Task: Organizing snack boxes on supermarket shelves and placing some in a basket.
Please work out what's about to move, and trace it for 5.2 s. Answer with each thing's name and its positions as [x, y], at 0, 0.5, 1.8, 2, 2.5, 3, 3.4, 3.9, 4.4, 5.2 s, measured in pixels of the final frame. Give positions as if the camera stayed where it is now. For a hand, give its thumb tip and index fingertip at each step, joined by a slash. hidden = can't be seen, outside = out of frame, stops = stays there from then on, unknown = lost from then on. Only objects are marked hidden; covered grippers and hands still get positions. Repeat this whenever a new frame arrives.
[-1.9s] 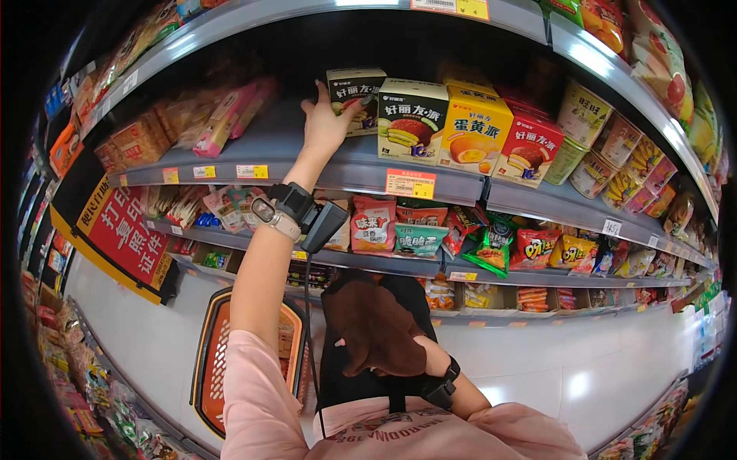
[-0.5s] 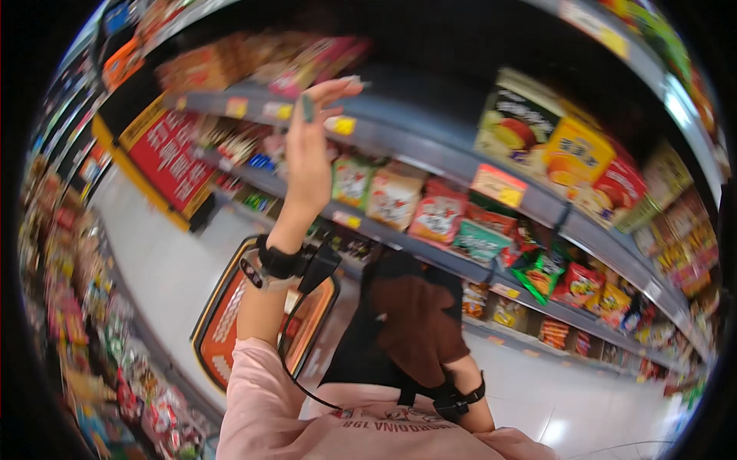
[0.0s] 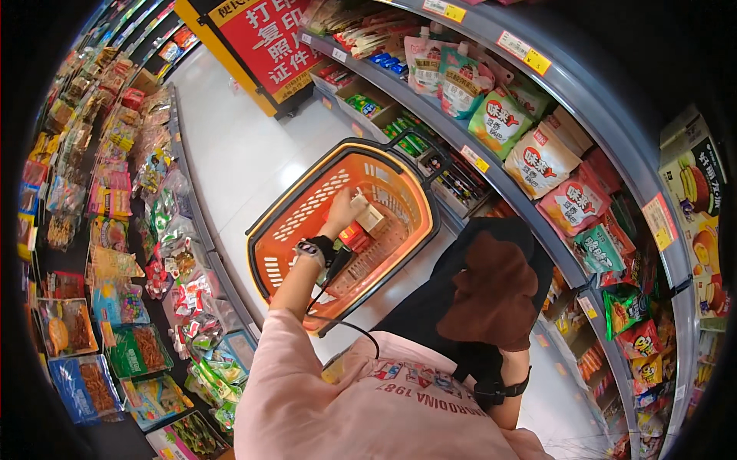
green and cream Orion pie box: [358, 204] [382, 208] [471, 233] [475, 248] [470, 249] [417, 211] [430, 207] [467, 222] [615, 31] [620, 43]
brown cloth: [489, 293] [503, 292] [504, 263] [508, 271] [504, 267] [446, 258] [445, 270] [445, 283] [442, 264] [444, 274]
left hand: [365, 205]/[354, 190] [382, 217]/[365, 170] [455, 273]/[466, 193] [469, 303]/[427, 186] [469, 299]/[466, 192] [407, 249]/[409, 209] [414, 239]/[418, 212] [430, 282]/[431, 230] [427, 297]/[427, 230] [432, 308]/[438, 235]
right hand: [498, 316]/[504, 298] [493, 315]/[504, 292] [475, 260]/[491, 236] [474, 275]/[488, 252] [477, 257]/[489, 237] [449, 259]/[457, 223] [426, 259]/[461, 203] [454, 259]/[493, 185] [620, 56]/outside [623, 50]/[586, 16]

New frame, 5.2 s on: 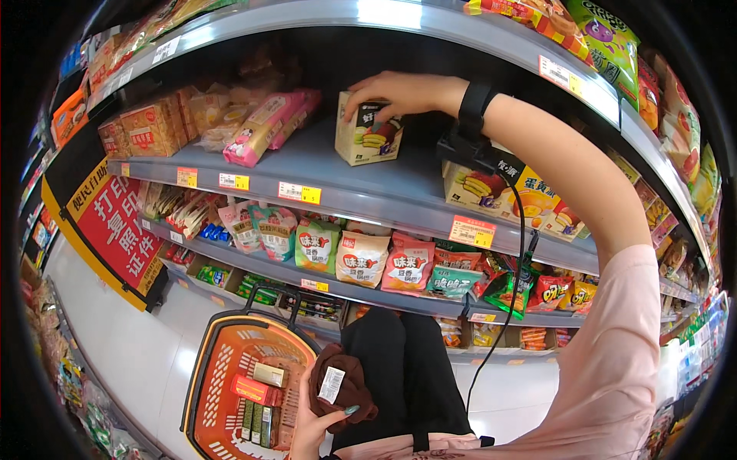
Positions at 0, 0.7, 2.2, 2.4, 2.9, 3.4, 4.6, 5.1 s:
green and cream Orion pie box: [368, 129] [436, 130] [495, 121] [495, 121] [495, 121] [495, 121] hidden hidden
left hand: [351, 415]/[319, 362] [360, 418]/[335, 366] [354, 414]/[324, 366] stops
right hand: [380, 123]/[340, 118] [426, 108]/[419, 109] outside outside outside outside outside outside

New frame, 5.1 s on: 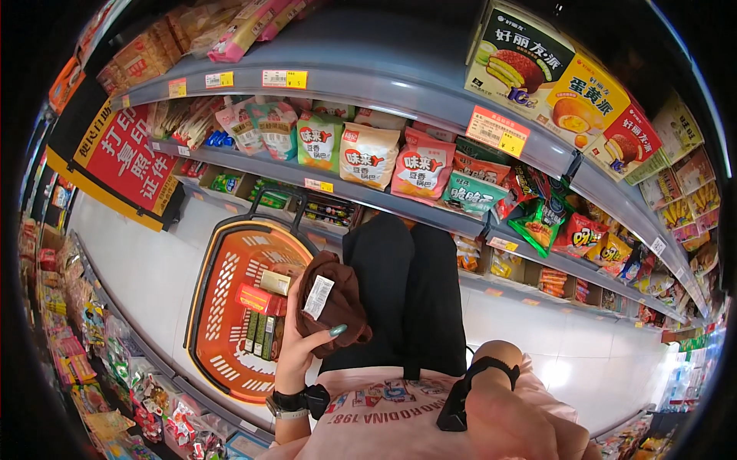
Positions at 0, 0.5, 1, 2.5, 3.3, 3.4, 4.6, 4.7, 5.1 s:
green and cream Orion pie box: [275, 282] [275, 282] [275, 282] [275, 282] [275, 282] [275, 282] [275, 267] [269, 271] [308, 315]
brown cloth: [334, 304] [334, 303] [335, 303] [333, 303] [348, 268] [370, 265] [390, 264] [378, 264] [295, 276]
left hand: [337, 337]/[311, 277] [340, 336]/[312, 276] [338, 336]/[311, 276] [339, 336]/[310, 276] [287, 283]/[289, 259] [268, 268]/[259, 258] [286, 285]/[252, 253] [277, 298]/[240, 257] [320, 322]/[288, 268]
right hand: outside outside outside [566, 322]/[539, 212] [369, 260]/[361, 237] [395, 260]/[382, 249] [404, 290]/[411, 256] [385, 286]/[400, 238] [333, 315]/[310, 284]

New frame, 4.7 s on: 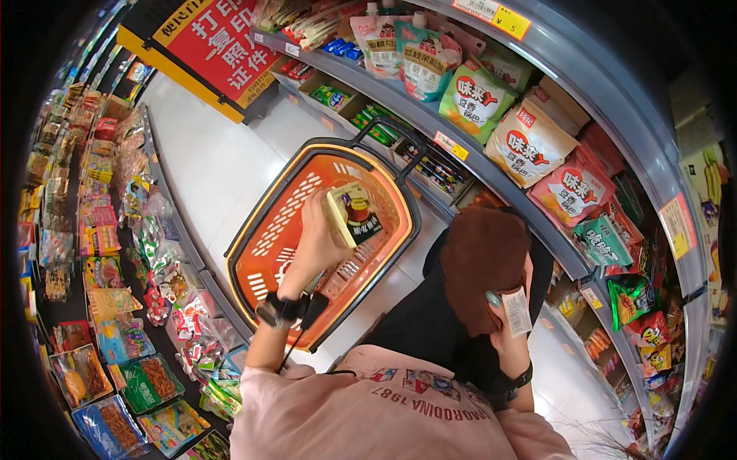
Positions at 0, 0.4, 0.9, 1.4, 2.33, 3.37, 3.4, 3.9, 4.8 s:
green and cream Orion pie box: [355, 215] [388, 297] [407, 290] [426, 294] [443, 336] [443, 296] [441, 294] [400, 244] [462, 240]
brown cloth: [485, 267] [399, 252] [482, 264] [497, 262] [499, 265] [505, 279] [503, 279] [482, 282] [445, 323]
left hand: [352, 247]/[328, 189] [395, 302]/[393, 237] [394, 347]/[354, 232] [425, 328]/[411, 233] [444, 352]/[407, 288] [437, 357]/[399, 225] [436, 358]/[399, 222] [346, 271]/[415, 222] [391, 330]/[406, 235]
right hand: [483, 297]/[516, 249] [418, 307]/[416, 272] [509, 279]/[477, 256] [483, 305]/[491, 265] [501, 305]/[495, 267] [473, 311]/[496, 264] [464, 313]/[497, 262] [466, 291]/[534, 268] [474, 267]/[508, 194]

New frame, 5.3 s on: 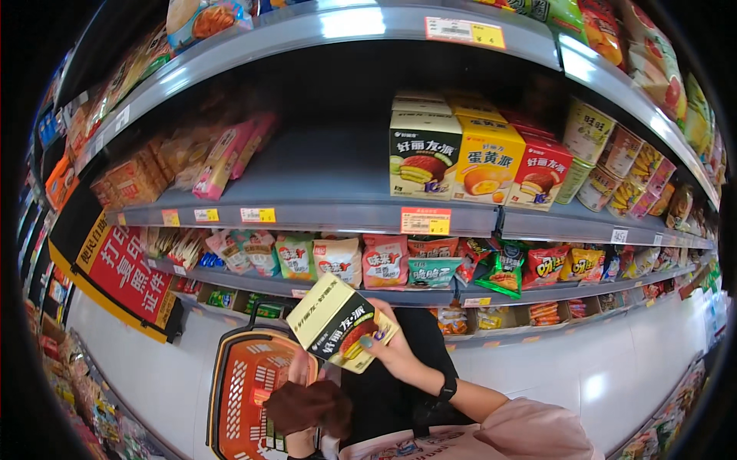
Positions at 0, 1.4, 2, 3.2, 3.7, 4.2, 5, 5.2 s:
green and cream Orion pie box: [341, 324] [300, 122] [377, 114] [378, 111] [395, 104] [394, 109] hidden hidden
left hand: [324, 394]/[295, 369] [298, 385]/[297, 363] [308, 392]/[299, 366] [317, 392]/[305, 371] [318, 391]/[308, 370] [312, 394]/[304, 373] [313, 397]/[308, 374] [317, 396]/[313, 372]
right hand: [356, 346]/[360, 305] [307, 125]/[306, 90] [368, 102]/[352, 105] [362, 117]/[357, 108] [378, 119]/[381, 115] [360, 95]/[364, 81] [277, 148]/[286, 136] [331, 105]/[344, 99]

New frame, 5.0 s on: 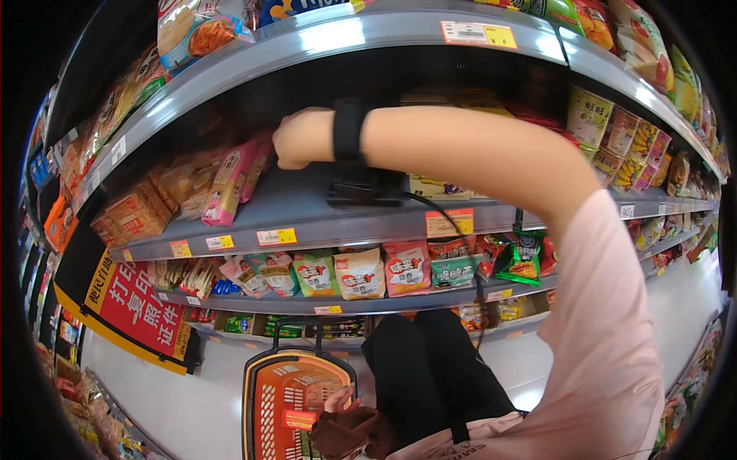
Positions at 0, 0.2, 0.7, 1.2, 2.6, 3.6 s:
brown cloth: [350, 432] [351, 432] [361, 421] [362, 417] [375, 372] [347, 384]
red Orion pie box: [301, 420] [301, 420] [301, 420] [301, 420] [301, 420] [308, 383]
left hand: [352, 412]/[343, 389] [357, 410]/[348, 387] [378, 409]/[374, 383] [381, 408]/[379, 383] [344, 400]/[337, 372] [326, 415]/[302, 400]
right hand: [288, 165]/[293, 152] [347, 115]/[353, 108] [486, 92]/[480, 70] [478, 96]/[470, 89] [402, 350]/[385, 347] [371, 404]/[350, 374]

